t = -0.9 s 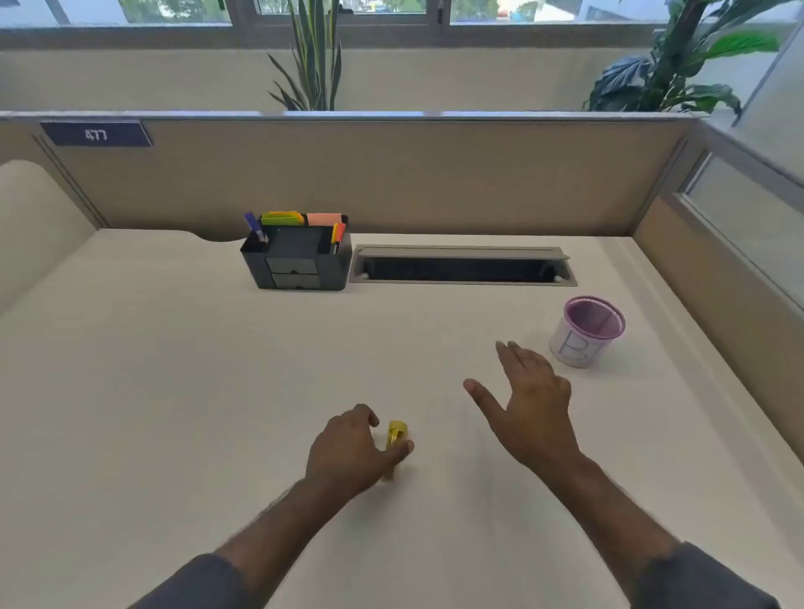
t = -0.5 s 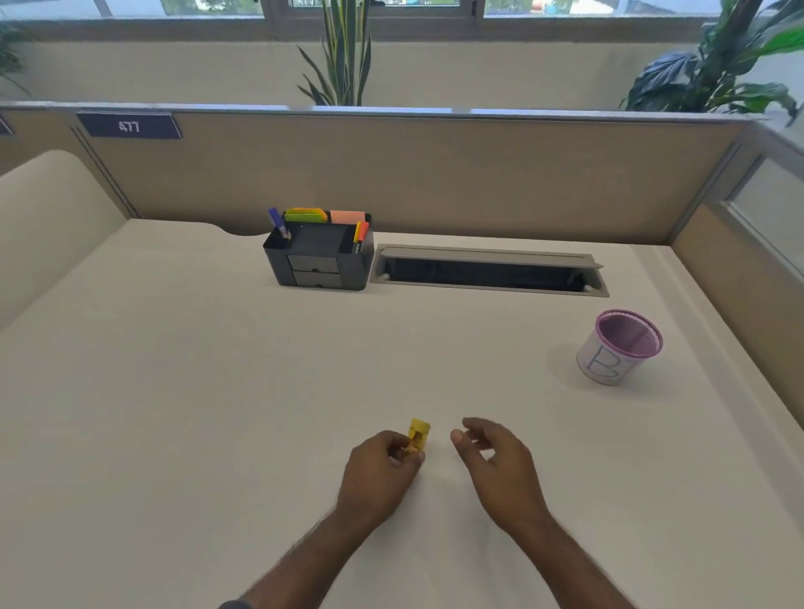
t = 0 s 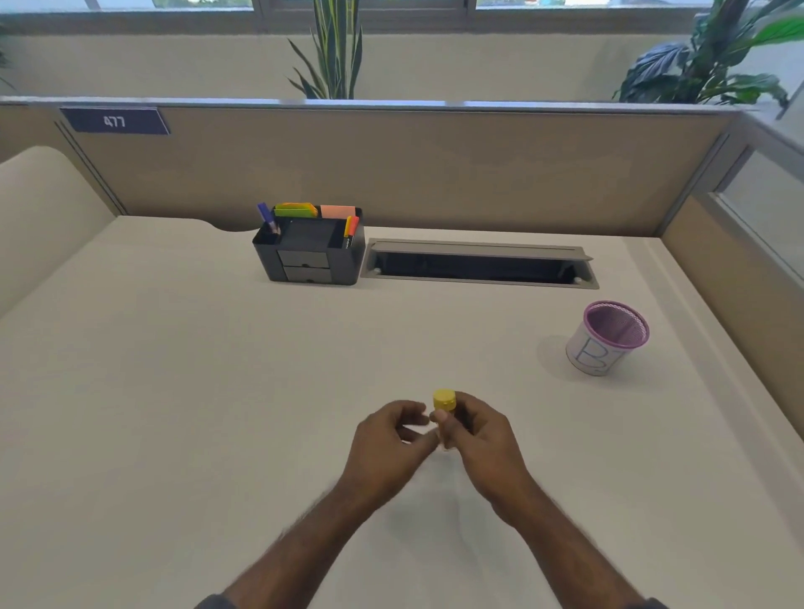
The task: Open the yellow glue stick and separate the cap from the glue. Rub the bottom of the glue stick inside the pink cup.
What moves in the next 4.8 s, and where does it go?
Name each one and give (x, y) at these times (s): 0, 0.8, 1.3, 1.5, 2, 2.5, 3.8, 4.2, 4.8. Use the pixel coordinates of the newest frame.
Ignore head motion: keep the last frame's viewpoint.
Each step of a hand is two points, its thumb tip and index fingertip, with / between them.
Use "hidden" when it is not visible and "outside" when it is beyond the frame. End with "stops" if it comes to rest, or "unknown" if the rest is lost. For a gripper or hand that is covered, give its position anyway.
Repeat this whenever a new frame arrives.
yellow glue stick cap: (445, 399) (438, 397) (426, 389) (416, 389) (388, 413) hidden (386, 411) stops
translucent yellow glue stick body: (446, 428) (457, 412) (463, 415) (464, 415) (478, 419) (507, 408) (629, 316) (638, 314) (654, 298)
left hand: (440, 424)/(429, 404) (441, 398)/(445, 385) (417, 390)/(425, 371) (415, 393)/(418, 384) (394, 420)/(386, 409) (424, 403)/(408, 375) (493, 388)/(465, 350) stops
right hand: (438, 409)/(430, 400) (442, 415)/(430, 394) (452, 421)/(451, 405) (455, 423)/(454, 405) (469, 423)/(474, 404) (502, 406)/(505, 390) (641, 322)/(635, 305) (656, 320)/(640, 305) (659, 309)/(654, 287)

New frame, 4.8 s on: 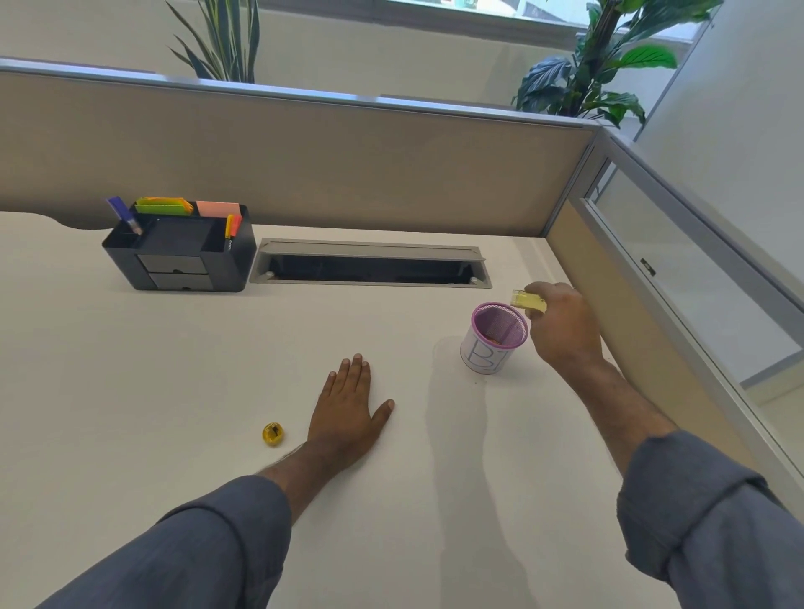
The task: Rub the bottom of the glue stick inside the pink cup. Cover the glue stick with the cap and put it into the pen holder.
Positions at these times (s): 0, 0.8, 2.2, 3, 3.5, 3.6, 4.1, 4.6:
yellow glue stick cap: (273, 433) (275, 434) (295, 397) (295, 389) (221, 338) (206, 321) (132, 211) (114, 215)
translucent yellow glue stick body: (529, 301) (404, 345) (323, 399) (323, 392) (253, 348) (237, 335) (125, 235) (112, 232)
left hand: (387, 397)/(362, 359) (282, 454)/(275, 422) (276, 387)/(296, 393) (282, 385)/(303, 383) (227, 342)/(228, 331) (209, 325)/(208, 313) (127, 230)/(125, 207) (105, 232)/(109, 214)
right hand: (533, 311)/(529, 291) (402, 363)/(402, 342) (315, 401)/(308, 385) (308, 396)/(306, 385) (233, 352)/(237, 333) (214, 337)/(217, 316) (116, 234)/(111, 192) (113, 226)/(101, 204)

